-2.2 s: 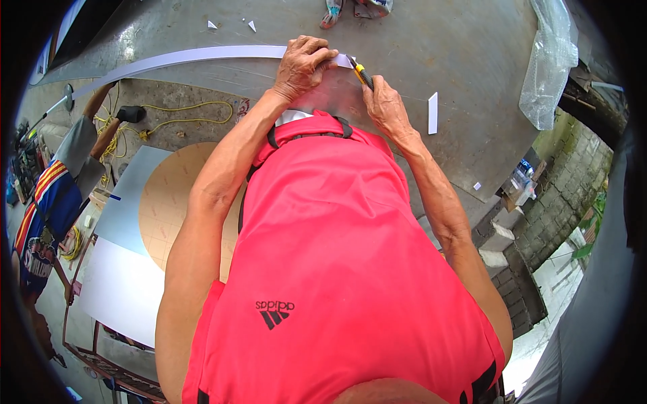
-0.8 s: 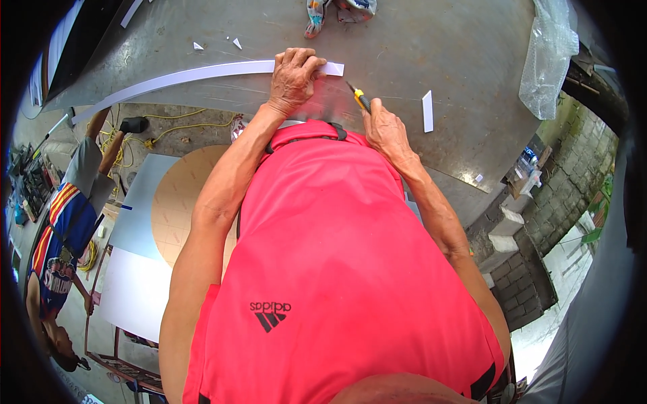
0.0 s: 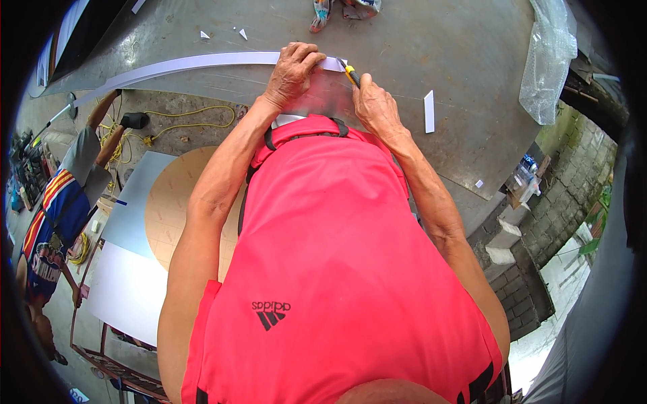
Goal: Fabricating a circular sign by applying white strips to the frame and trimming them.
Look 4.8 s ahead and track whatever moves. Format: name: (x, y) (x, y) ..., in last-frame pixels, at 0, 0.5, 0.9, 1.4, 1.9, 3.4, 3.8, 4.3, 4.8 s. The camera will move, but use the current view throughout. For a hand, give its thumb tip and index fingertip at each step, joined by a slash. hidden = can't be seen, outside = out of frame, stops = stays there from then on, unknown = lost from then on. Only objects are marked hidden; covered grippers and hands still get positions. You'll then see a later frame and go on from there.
yellow and black utility knife: (353, 76) (380, 94) (347, 49) (352, 37) stops
long white strip: (207, 60) (211, 60) (190, 61) (174, 63) (157, 78) (281, 70) (266, 71) (257, 69) (256, 70)
long white strip: (182, 65) (185, 64) (171, 65) (155, 68) (143, 85) (261, 66) (239, 66) stops
left hand: (318, 67)/(323, 57) (317, 66)/(322, 55) (266, 53)/(251, 37) (138, 59)/(141, 78) (131, 80)/(134, 84) (234, 60)/(232, 32) (184, 71)/(189, 58) stops
right hand: (354, 88)/(366, 88) (377, 106)/(388, 105) (335, 57)/(345, 46) (301, 61)/(297, 33) (299, 66)/(292, 49) (340, 97)/(337, 79) (339, 98)/(339, 78) (343, 97)/(343, 79) (343, 97)/(344, 80)

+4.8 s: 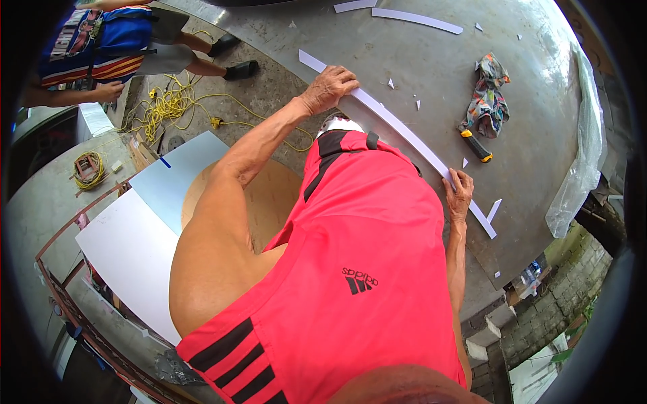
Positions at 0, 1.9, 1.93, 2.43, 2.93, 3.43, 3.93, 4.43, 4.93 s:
yellow and black utility knife: (476, 145) (476, 145) (476, 145) (479, 191) (447, 196) (454, 199) (450, 198) (442, 197) (452, 200)
long white strip: (389, 119) (395, 125) (395, 126) (398, 125) (404, 130) stops
left hand: (348, 92)/(357, 85) (430, 171)/(453, 169) (430, 171)/(454, 169) (422, 169)/(447, 179) (425, 167)/(447, 180) (426, 169)/(447, 180) (425, 178)/(446, 182) (426, 178)/(445, 182) (431, 168)/(446, 177)
right hand: (445, 181)/(452, 170) (460, 170)/(464, 164) (465, 167)/(470, 161) (473, 190)/(475, 190) (435, 193)/(435, 195) (450, 194)/(443, 201) (444, 193)/(438, 201) (436, 194)/(430, 200) (443, 196)/(443, 199)

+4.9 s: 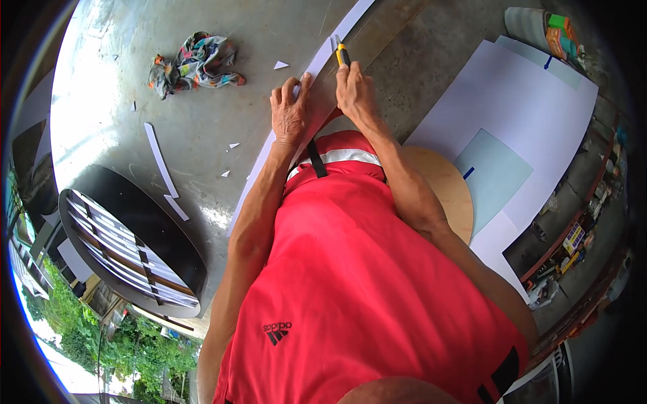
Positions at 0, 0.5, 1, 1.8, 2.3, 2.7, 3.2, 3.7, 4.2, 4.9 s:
yellow and black utility knife: (344, 57) (335, 56) (346, 73) (343, 6) stops
long white strip: (269, 144) (270, 143) (266, 141) (234, 174) (266, 235) (244, 302) (210, 326) (167, 306) (149, 291) (149, 285)
long white strip: (264, 155) (263, 154) (260, 150) (238, 155) (276, 207) (246, 269) (206, 291) (168, 273) (153, 266) (155, 256)
left hand: (305, 97)/(312, 77) (304, 101)/(311, 76) (303, 93)/(299, 71) (281, 110)/(262, 101) (260, 250)/(256, 232) (247, 309)/(237, 304) (212, 333)/(205, 328) (157, 307)/(155, 301) (141, 288)/(140, 281) (139, 281)/(138, 277)
right hand: (338, 74)/(344, 71) (329, 66)/(340, 73) (345, 85)/(354, 88) (306, 78)/(291, 78) (294, 147)/(280, 145) (261, 242)/(251, 237) (240, 294)/(231, 284) (196, 307)/(193, 297) (170, 301)/(169, 293) (164, 293)/(164, 288)

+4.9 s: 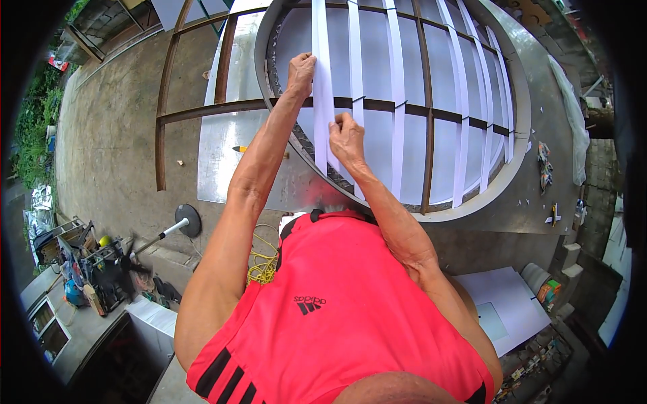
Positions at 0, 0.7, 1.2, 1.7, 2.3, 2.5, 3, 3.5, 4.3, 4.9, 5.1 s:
long white strip: (322, 81) (420, 106) (411, 128) (472, 135) (428, 87) (417, 76) (382, 59) (380, 53) (391, 62) (365, 47) (330, 33)
long white strip: (327, 91) (454, 80) stops
left hand: (316, 56)/(321, 56) (430, 131)/(431, 126) (343, 63)/(339, 61) (341, 62)/(340, 61) (359, 49)/(364, 52) (342, 44)/(347, 45) (320, 26)/(319, 22) (312, 3)/(310, 6) (324, 23)/(323, 28) outside/(280, 0) outside
right hand: (334, 119)/(336, 119) (433, 184)/(444, 162) (435, 203)/(440, 185) (508, 208)/(508, 195) (474, 113)/(467, 110) (466, 100)/(462, 95) (473, 106)/(473, 102) (445, 97)/(448, 95) (464, 112)/(466, 110) (443, 90)/(446, 91) (438, 80)/(439, 81)

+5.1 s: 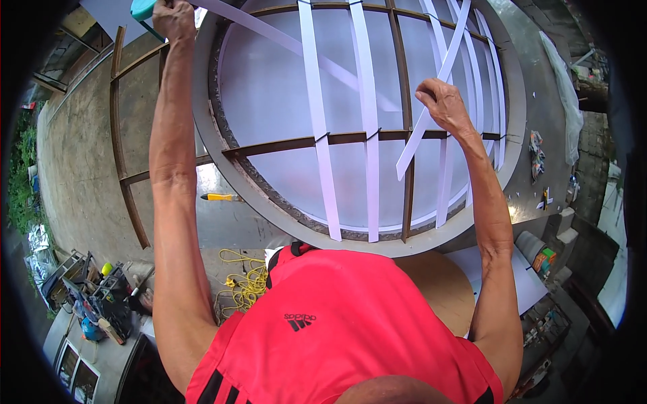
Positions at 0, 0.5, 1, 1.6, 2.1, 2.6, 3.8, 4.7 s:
long white strip: (283, 40) (284, 33) (276, 66) (285, 94) (283, 97) (285, 92) (284, 87) (285, 119)
right hand: (419, 92)/(420, 92) (296, 51)/(302, 36) (275, 66)/(282, 69) (282, 119)/(302, 97) (287, 114)/(295, 95) (285, 109)/(295, 92) (277, 49)/(279, 48) (295, 183)/(298, 182)

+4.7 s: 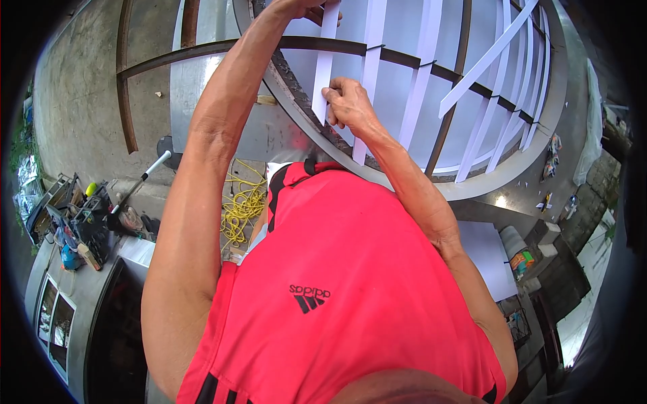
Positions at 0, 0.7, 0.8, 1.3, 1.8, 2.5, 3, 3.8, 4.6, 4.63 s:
long white strip: (330, 25) outside outside outside outside outside outside (320, 6) outside outside
left hand: outside/(335, 5) outside outside outside outside outside outside outside (323, 10)/(322, 15) (322, 13)/(318, 16)
right hand: (326, 91)/(327, 94) (321, 94)/(321, 95) (321, 94)/(321, 96) (320, 95)/(321, 99) (319, 94)/(320, 98) outside outside (324, 84)/(329, 72) (305, 97)/(314, 94) (304, 98)/(314, 96)

